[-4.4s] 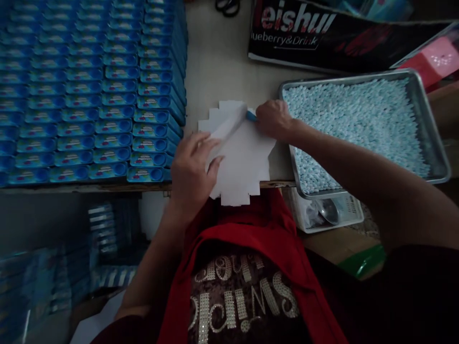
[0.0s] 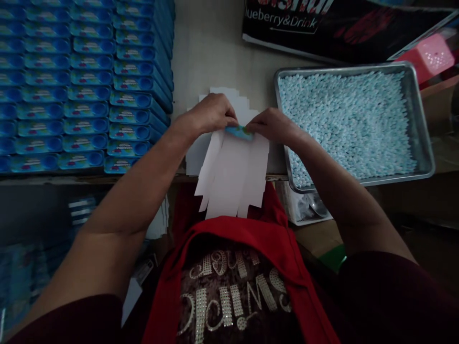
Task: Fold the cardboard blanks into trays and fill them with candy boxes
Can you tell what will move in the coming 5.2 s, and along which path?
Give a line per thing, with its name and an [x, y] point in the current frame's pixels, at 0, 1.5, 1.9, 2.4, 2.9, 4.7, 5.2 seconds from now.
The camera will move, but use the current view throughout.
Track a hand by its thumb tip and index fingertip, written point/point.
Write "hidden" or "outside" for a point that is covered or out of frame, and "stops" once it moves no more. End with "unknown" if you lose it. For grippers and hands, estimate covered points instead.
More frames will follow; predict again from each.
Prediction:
white and blue cardboard tray blank: [234, 172] [234, 169] [236, 171] [236, 171] [235, 169] [241, 170] [244, 169]
left hand: [238, 130]/[236, 123] [238, 130]/[243, 120] [241, 130]/[241, 127] [241, 129]/[238, 128] [246, 125]/[236, 123] [247, 127]/[238, 120] [240, 120]/[237, 117]
right hand: [246, 129]/[247, 132] [245, 126]/[244, 123] [251, 130]/[245, 131] [249, 130]/[244, 132] [253, 136]/[253, 118] [243, 129]/[244, 127] [232, 128]/[236, 127]

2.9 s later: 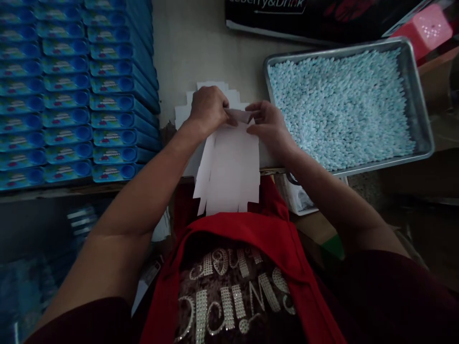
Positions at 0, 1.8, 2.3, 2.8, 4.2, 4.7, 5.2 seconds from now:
white and blue cardboard tray blank: [231, 164] [237, 166] [241, 164] [238, 165] [225, 152] [233, 170] [235, 168]
left hand: [239, 117]/[228, 116] [239, 120]/[230, 113] [232, 113]/[229, 110] [237, 106]/[232, 105] [204, 152]/[203, 117] [222, 159]/[215, 137] [225, 140]/[215, 131]
right hand: [247, 129]/[245, 110] [236, 122]/[237, 120] [224, 122]/[229, 121] [231, 119]/[235, 121] [247, 138]/[233, 108] [245, 153]/[231, 137] [246, 147]/[240, 121]

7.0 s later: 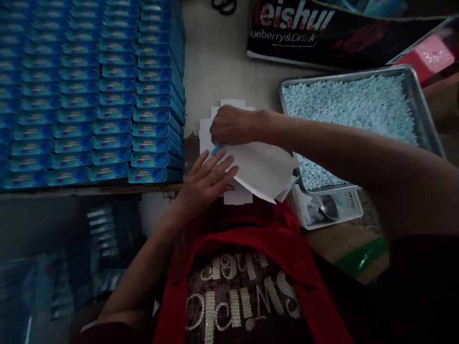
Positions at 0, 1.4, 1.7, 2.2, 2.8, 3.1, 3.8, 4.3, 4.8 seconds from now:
white and blue cardboard tray blank: [257, 167] [249, 181] [248, 180] [250, 184] [247, 189] [246, 186] [250, 187] stops
left hand: [230, 183]/[234, 174] [242, 161]/[239, 147] [240, 165]/[235, 150] [244, 162]/[232, 140] [242, 153]/[241, 150] [241, 159]/[243, 148] [243, 160]/[244, 145] [241, 155]/[244, 156] [238, 148]/[243, 149]
right hand: [217, 139]/[222, 142] [266, 159]/[269, 137] [262, 153]/[258, 153] [263, 152]/[260, 143] [247, 158]/[248, 155] [249, 156]/[247, 154] [252, 154]/[252, 154] stops

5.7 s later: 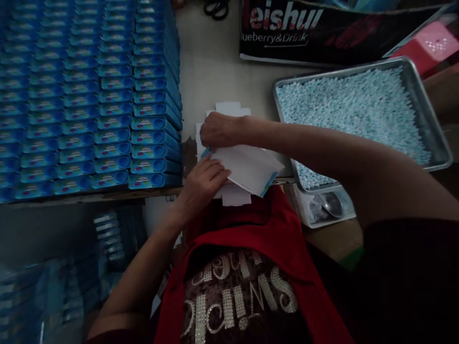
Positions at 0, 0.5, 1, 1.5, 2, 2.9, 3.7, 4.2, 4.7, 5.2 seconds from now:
white and blue cardboard tray blank: [244, 167] [243, 152] [241, 154] [243, 158] [237, 151] [234, 151] [233, 155] [232, 156] [229, 159] [237, 156]
left hand: [230, 179]/[230, 177] [245, 162]/[239, 170] [235, 175]/[229, 167] [229, 173]/[227, 174] [228, 138]/[234, 145] [231, 172]/[221, 164] [231, 170]/[230, 170] [227, 170]/[230, 171] [230, 171]/[229, 173] [238, 171]/[236, 143]
right hand: [212, 142]/[213, 143] [264, 171]/[254, 165] [249, 177]/[249, 175] [244, 179]/[250, 176] [256, 158]/[250, 161] [239, 169]/[243, 164] [267, 147]/[271, 149] [263, 145]/[270, 147] [263, 148]/[267, 150] [261, 139]/[255, 140]

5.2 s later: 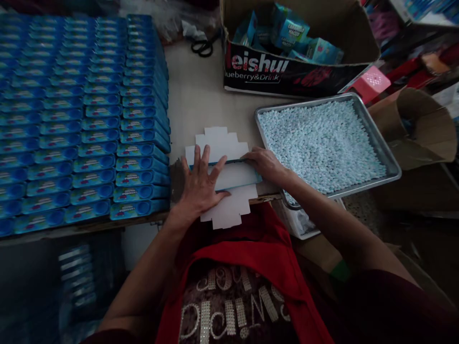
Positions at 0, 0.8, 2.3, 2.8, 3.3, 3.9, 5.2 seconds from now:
white and blue cardboard tray blank: [226, 176] outside hidden hidden hidden hidden hidden
white and blue cardboard tray blank: [222, 151] [222, 151] [235, 193] [233, 187] [235, 192] [233, 194] [226, 194]
left hand: [227, 191]/[225, 165] [216, 164]/[202, 137] [208, 155]/[213, 145] [211, 141]/[208, 145] [216, 155]/[216, 154] [214, 162]/[215, 151] [199, 175]/[189, 166]
right hand: [248, 159]/[242, 160] [303, 54]/[300, 59] [249, 162]/[246, 153] [237, 156]/[234, 149] [238, 161]/[230, 142] [217, 160]/[219, 157] [227, 168]/[216, 160]

